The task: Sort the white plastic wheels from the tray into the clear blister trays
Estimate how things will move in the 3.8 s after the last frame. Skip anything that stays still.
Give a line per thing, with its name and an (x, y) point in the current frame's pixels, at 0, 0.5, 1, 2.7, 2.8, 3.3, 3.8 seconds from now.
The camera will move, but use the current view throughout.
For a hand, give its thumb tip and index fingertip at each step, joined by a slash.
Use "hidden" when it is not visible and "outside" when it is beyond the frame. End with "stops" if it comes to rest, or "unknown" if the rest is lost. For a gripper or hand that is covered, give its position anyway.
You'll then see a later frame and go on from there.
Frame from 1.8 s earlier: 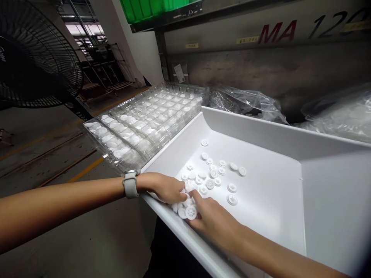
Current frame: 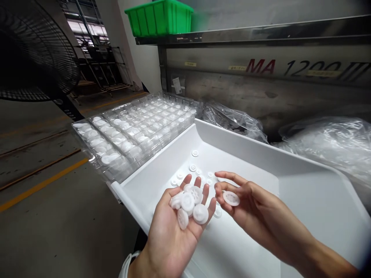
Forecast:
handful of white plastic wheels: (188, 205) (186, 205) (186, 208) (195, 215) (196, 216) (200, 218) (200, 216)
large white spoked wheel: (231, 198) (233, 201) (237, 205) hidden hidden hidden hidden
left hand: (185, 188)/(186, 177) (183, 188)/(183, 178) (184, 189)/(182, 179) (191, 187)/(196, 181) (191, 187)/(196, 182) (197, 190)/(206, 183) (194, 191)/(207, 184)

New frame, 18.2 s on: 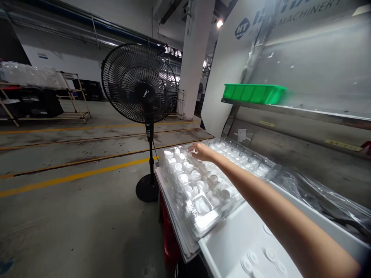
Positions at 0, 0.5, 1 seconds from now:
right hand: (190, 153)/(190, 149) (190, 154)/(192, 150) (221, 182)/(223, 181)

